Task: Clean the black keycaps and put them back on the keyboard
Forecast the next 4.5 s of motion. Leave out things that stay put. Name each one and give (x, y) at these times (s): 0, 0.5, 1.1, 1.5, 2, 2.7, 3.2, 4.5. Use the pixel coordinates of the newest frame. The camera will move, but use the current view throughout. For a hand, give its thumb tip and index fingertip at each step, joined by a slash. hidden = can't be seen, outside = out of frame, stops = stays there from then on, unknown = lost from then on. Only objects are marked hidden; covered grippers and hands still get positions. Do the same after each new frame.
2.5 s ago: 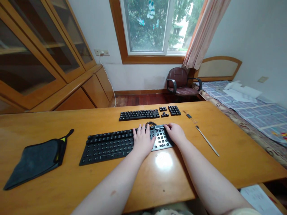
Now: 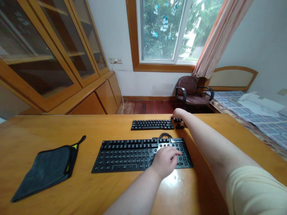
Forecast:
purple cleaning cloth: hidden (179, 140) (174, 133) (170, 141) (167, 143) stops
black keycap: (173, 118) (171, 128) (168, 140) (165, 140) (164, 139) (163, 140) (161, 138) (164, 141)
left hand: (175, 156)/(183, 156) (167, 145)/(165, 135) (168, 144)/(168, 138) (167, 143)/(163, 139) (165, 141)/(160, 138) (166, 141)/(162, 138) (164, 140)/(158, 137) (169, 144)/(162, 141)
right hand: (173, 118)/(174, 119) (171, 126)/(171, 128) (175, 135)/(171, 127) (169, 133)/(167, 132) (168, 140)/(166, 135) (171, 131)/(171, 132) (169, 138)/(164, 133) (169, 143)/(165, 140)

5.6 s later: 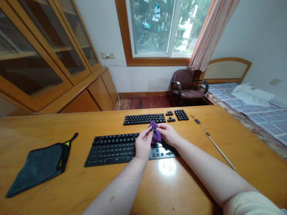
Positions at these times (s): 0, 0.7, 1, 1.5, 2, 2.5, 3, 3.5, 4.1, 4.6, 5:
purple cleaning cloth: (155, 133) (154, 133) (154, 134) (155, 134) (155, 133) (155, 134) (156, 134) (161, 132) (162, 132) (157, 136) (157, 137)
left hand: (152, 132)/(150, 127) (151, 131)/(149, 128) (154, 133)/(152, 129) (154, 134)/(153, 130) (153, 133)/(149, 130) (154, 134)/(153, 129) (154, 135)/(154, 130) (150, 131)/(149, 126) (152, 132)/(152, 126) (144, 135)/(148, 129) (146, 135)/(150, 132)
right hand: (157, 129)/(155, 128) (156, 131)/(153, 129) (156, 134)/(154, 131) (156, 134)/(156, 132) (157, 130)/(156, 128) (155, 134)/(157, 130) (155, 133)/(154, 129) (164, 128)/(166, 127) (156, 134)/(155, 130) (154, 138)/(153, 135) (154, 139)/(153, 136)

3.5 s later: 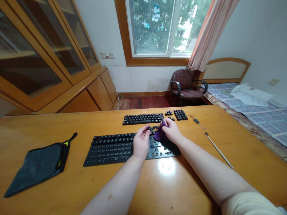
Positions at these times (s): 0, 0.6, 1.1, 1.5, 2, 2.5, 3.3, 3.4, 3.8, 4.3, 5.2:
purple cleaning cloth: (160, 132) (161, 132) (156, 136) (156, 136) (155, 137) (157, 136) (156, 137) (156, 137) (185, 123) (181, 121) (175, 117)
black keycap: (150, 128) (153, 130) (151, 134) stops
left hand: (150, 131)/(148, 126) (151, 132)/(151, 126) (143, 135)/(147, 129) (145, 135)/(149, 132) (146, 133)/(148, 130) (148, 139)/(150, 135) (150, 139)/(151, 136) (149, 138)/(150, 134) (148, 135)/(149, 134) (147, 135)/(149, 134) (148, 134)/(150, 131)
right hand: (163, 128)/(165, 127) (155, 133)/(154, 130) (153, 138)/(152, 135) (153, 138)/(152, 135) (153, 139)/(152, 136) (154, 139)/(152, 135) (153, 139)/(153, 136) (154, 138)/(153, 136) (172, 113)/(173, 114) unknown

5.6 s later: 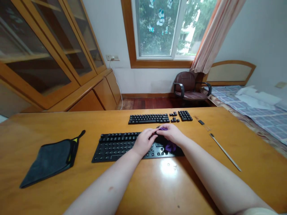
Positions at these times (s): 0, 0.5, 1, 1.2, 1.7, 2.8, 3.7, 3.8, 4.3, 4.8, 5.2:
purple cleaning cloth: (168, 139) (161, 137) (159, 132) (161, 137) stops
left hand: (156, 136)/(158, 130) (153, 133)/(153, 128) (153, 133)/(152, 128) (153, 133)/(152, 128) (153, 134)/(154, 130) (155, 134)/(157, 127) (154, 133)/(154, 130) (154, 133)/(154, 131) (153, 133)/(154, 132) (155, 134)/(153, 130) (153, 134)/(155, 129)
right hand: (157, 132)/(158, 132) (161, 128)/(159, 128) (157, 136)/(158, 135) (161, 130)/(161, 132) (158, 133)/(157, 130) (159, 131)/(158, 129) (158, 133)/(157, 129) (157, 134)/(156, 129) (156, 135)/(157, 131) (157, 132)/(157, 131) (159, 131)/(158, 129)

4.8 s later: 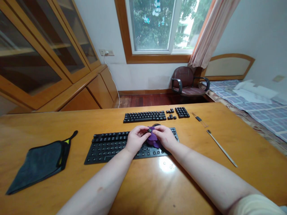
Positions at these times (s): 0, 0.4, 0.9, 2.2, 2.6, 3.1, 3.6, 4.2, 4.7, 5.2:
purple cleaning cloth: (153, 138) (154, 137) (153, 137) (157, 141) (165, 142) (167, 148) (166, 148) (166, 147) (168, 144) (173, 137)
black keycap: (150, 130) (150, 129) (151, 131) (153, 129) (156, 124) (155, 132) stops
left hand: (150, 133)/(148, 129) (149, 133)/(150, 128) (150, 134)/(152, 130) (151, 136)/(150, 125) (161, 156)/(168, 152) (150, 136)/(153, 134) (152, 138)/(153, 133) (153, 140)/(156, 136) (152, 137)/(153, 129) (153, 137)/(153, 130)
right hand: (152, 131)/(152, 130) (154, 130)/(153, 128) (153, 132)/(154, 131) (155, 129)/(155, 129) (158, 123)/(159, 124) (157, 134)/(157, 133) (156, 136)/(157, 133) (157, 135)/(157, 135) (160, 126)/(160, 128) (169, 115)/(172, 117)

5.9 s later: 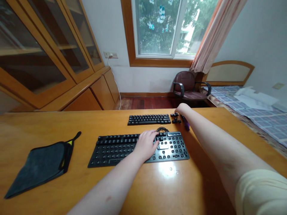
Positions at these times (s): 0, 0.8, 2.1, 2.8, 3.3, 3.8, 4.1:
purple cleaning cloth: (185, 122) (185, 119) (159, 141) stops
black keycap: (176, 112) (176, 107) (155, 132) stops
left hand: (158, 141)/(159, 134) (158, 141)/(159, 134) (154, 135)/(154, 131) (153, 134)/(153, 130) (154, 135)/(154, 132) stops
right hand: (176, 113)/(178, 113) (176, 108)/(178, 109) (159, 131)/(157, 129) (158, 135)/(155, 130) (157, 136)/(156, 132) (157, 136)/(157, 133) (158, 134)/(158, 132)

